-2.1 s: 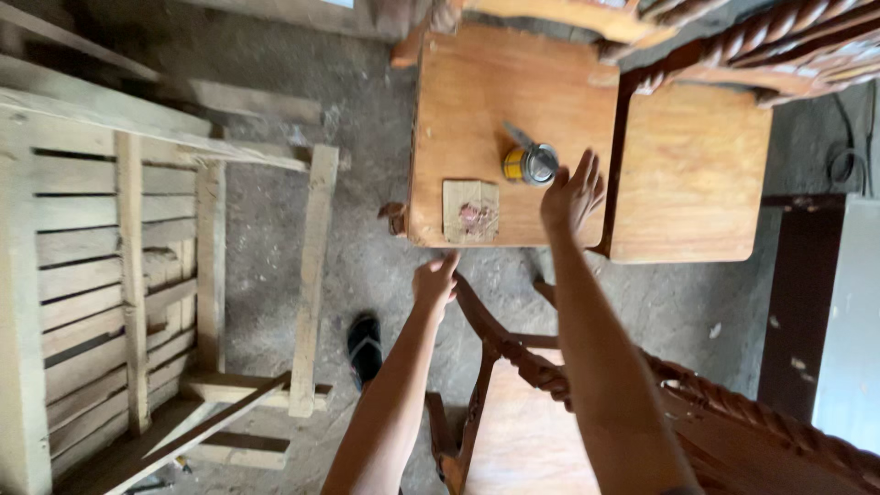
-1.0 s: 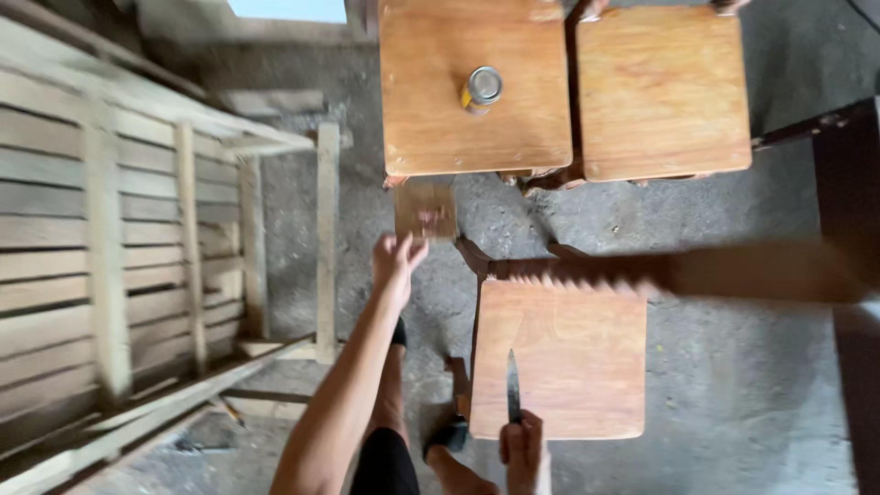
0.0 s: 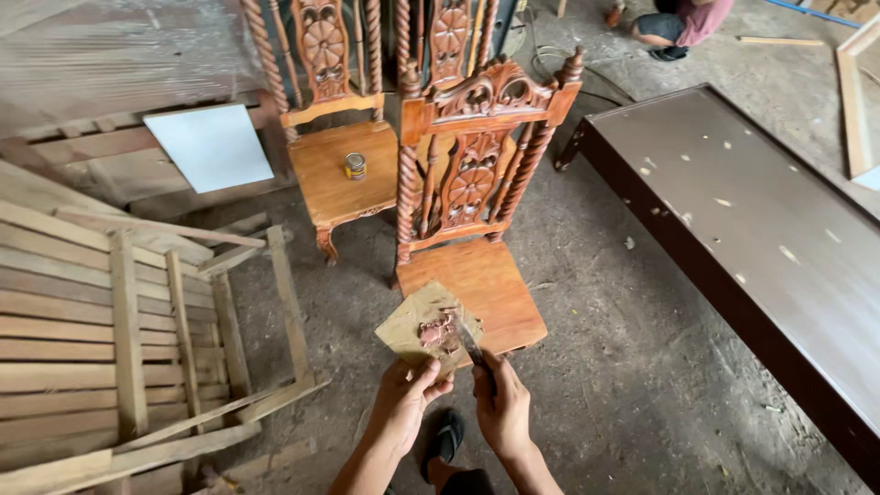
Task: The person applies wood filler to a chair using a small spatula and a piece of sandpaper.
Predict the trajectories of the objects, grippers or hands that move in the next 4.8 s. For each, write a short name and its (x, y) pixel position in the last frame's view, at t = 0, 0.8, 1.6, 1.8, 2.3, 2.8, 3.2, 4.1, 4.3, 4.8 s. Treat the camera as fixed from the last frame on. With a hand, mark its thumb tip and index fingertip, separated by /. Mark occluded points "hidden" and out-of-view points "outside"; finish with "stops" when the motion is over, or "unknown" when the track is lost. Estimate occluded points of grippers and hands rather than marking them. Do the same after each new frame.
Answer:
knife-like metal spatula with black grip: (476, 355) (549, 301) (517, 271) (501, 246) (457, 222) (452, 222) (451, 231) (460, 96) (466, 99) (484, 102)
sandpaper piece with pink wood filler: (429, 330) (510, 280) (420, 226) (403, 202) (405, 206) (415, 210) (428, 215) (408, 300) (412, 300) (423, 293)
left hand: (430, 362)/(432, 363) (508, 305)/(510, 299) (411, 243)/(414, 239) (411, 226)/(412, 231) (419, 225)/(422, 224) (426, 228)/(430, 230) (434, 236)/(436, 247) (413, 323)/(409, 320) (416, 320)/(410, 316) (428, 315)/(426, 316)
right hand: (483, 370)/(488, 355) (564, 316)/(570, 295) (526, 279)/(522, 267) (504, 245)/(502, 232) (464, 224)/(457, 209) (458, 223)/(450, 207) (459, 226)/(452, 214) (465, 107)/(456, 88) (459, 106)/(453, 87) (476, 109)/(460, 82)

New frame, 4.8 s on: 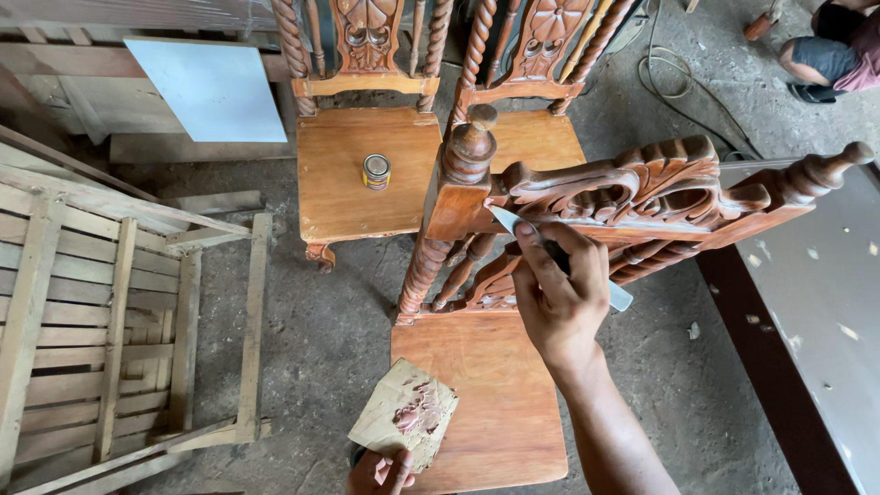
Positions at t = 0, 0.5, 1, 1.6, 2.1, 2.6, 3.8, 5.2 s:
knife-like metal spatula with black grip: (553, 250) (552, 252) (542, 256) (552, 249) (527, 239) (525, 241) (526, 263) (524, 259)
right hand: (536, 257)/(523, 224) (532, 259)/(519, 224) (520, 260)/(507, 231) (536, 255)/(521, 225) (539, 255)/(526, 227) (538, 252)/(525, 225) (506, 265)/(493, 241) (515, 260)/(500, 241)

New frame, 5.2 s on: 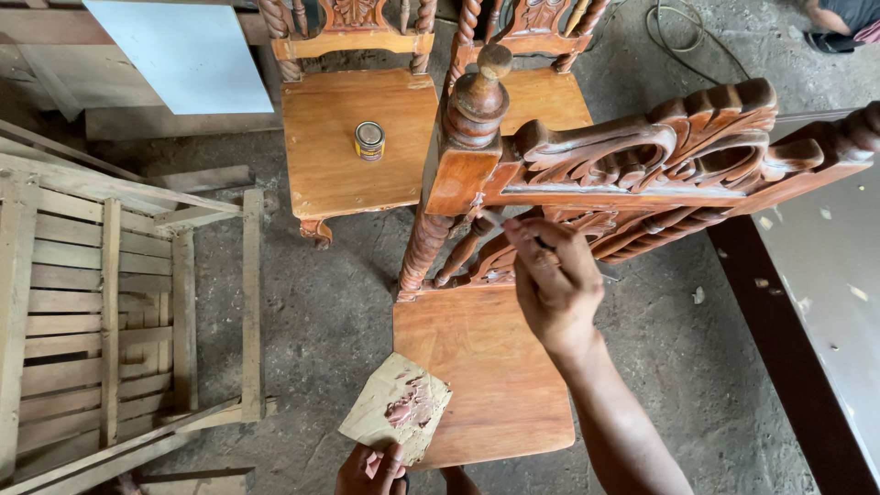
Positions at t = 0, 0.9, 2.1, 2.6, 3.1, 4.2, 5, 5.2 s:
knife-like metal spatula with black grip: (533, 237) (512, 218) (520, 209) (669, 358) (822, 254) (820, 230) (851, 221) (840, 222)
sandpaper piece with pink wood filler: (396, 410) (403, 409) (390, 415) (412, 421) (552, 371) (564, 403) (584, 402) (598, 398)
left hand: (397, 445)/(392, 436) (401, 446)/(398, 434) (393, 437)/(391, 423) (435, 421)/(432, 405) (563, 416)/(547, 399) (579, 447)/(561, 430) (598, 444)/(584, 421) (614, 440)/(599, 414)
right hand: (522, 238)/(507, 218) (527, 238)/(502, 215) (544, 232)/(523, 209) (665, 365)/(680, 346) (813, 267)/(838, 251) (783, 233)/(824, 213) (811, 228)/(837, 197) (800, 231)/(825, 202)

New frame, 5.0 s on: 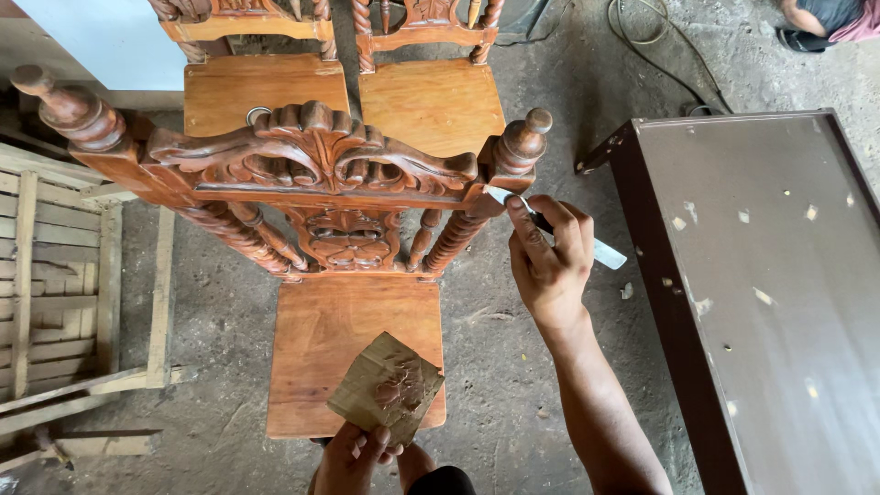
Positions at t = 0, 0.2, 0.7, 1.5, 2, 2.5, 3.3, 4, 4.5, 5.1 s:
knife-like metal spatula with black grip: (545, 223) (540, 223) (542, 220) (534, 230) (534, 238) (533, 234) (526, 235) (543, 220) (539, 225) (531, 232)
left hand: (382, 430)/(385, 407) (385, 427)/(389, 402) (386, 429)/(390, 403) (391, 424)/(393, 396) (383, 428)/(391, 424) (386, 429)/(391, 418) (386, 437)/(389, 427) (385, 433)/(392, 429) (386, 435)/(390, 424) (379, 432)/(384, 423)
right hand: (526, 227)/(510, 197) (520, 230)/(505, 201) (520, 219)/(506, 200) (514, 230)/(495, 206) (518, 242)/(500, 212) (516, 236)/(500, 213) (509, 240)/(488, 213) (523, 223)/(507, 195) (523, 234)/(502, 203) (516, 236)/(492, 210)

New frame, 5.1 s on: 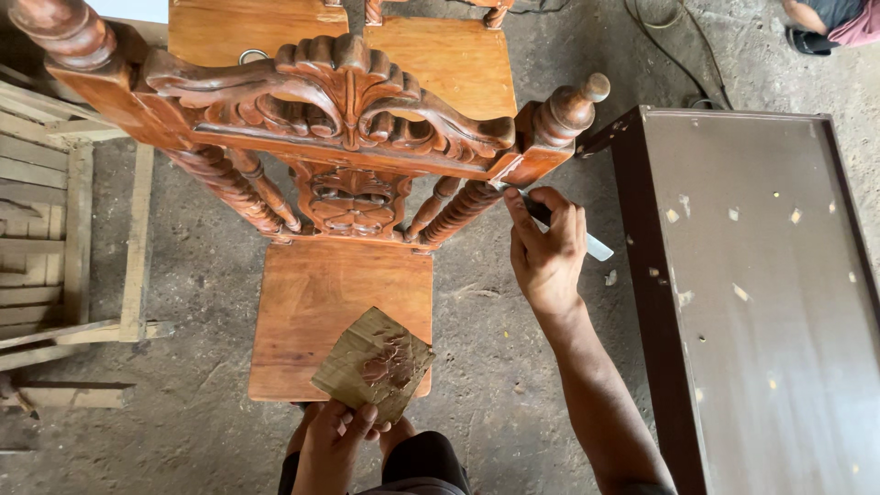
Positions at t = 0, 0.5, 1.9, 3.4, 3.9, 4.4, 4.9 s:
knife-like metal spatula with black grip: (543, 214) (567, 204) (544, 209) (558, 196) (547, 208) (549, 200) (551, 195)
right hand: (526, 218)/(507, 190) (550, 197)/(538, 177) (523, 205)/(510, 189) (543, 190)/(534, 167) (519, 193)/(513, 178) (538, 202)/(526, 177) (528, 188)/(516, 170)

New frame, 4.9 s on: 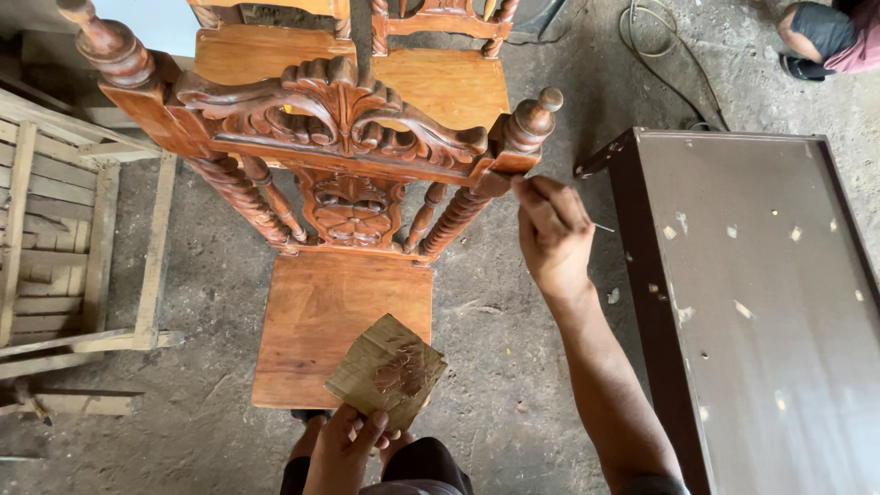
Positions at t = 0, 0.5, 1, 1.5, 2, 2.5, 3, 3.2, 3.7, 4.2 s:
knife-like metal spatula with black grip: (550, 202) (555, 210) (504, 413) (468, 457) outside outside (361, 426) (282, 296) (246, 287) (308, 312)
sandpaper piece with pink wood filler: (386, 373) (384, 373) (351, 394) outside outside outside (291, 460) (245, 416) (195, 372) (237, 326)
left hand: (383, 413)/(387, 412) (380, 418)/(385, 411) (343, 438)/(346, 419) outside outside outside (286, 492)/(294, 487) (243, 445)/(253, 434) (189, 395)/(199, 385) (221, 347)/(232, 342)
right hand: (530, 196)/(517, 179) (545, 204)/(536, 187) (498, 399)/(504, 383) (460, 476)/(473, 448) outside outside (338, 425)/(345, 407) (269, 304)/(276, 273) (248, 266)/(240, 240) (288, 303)/(292, 282)

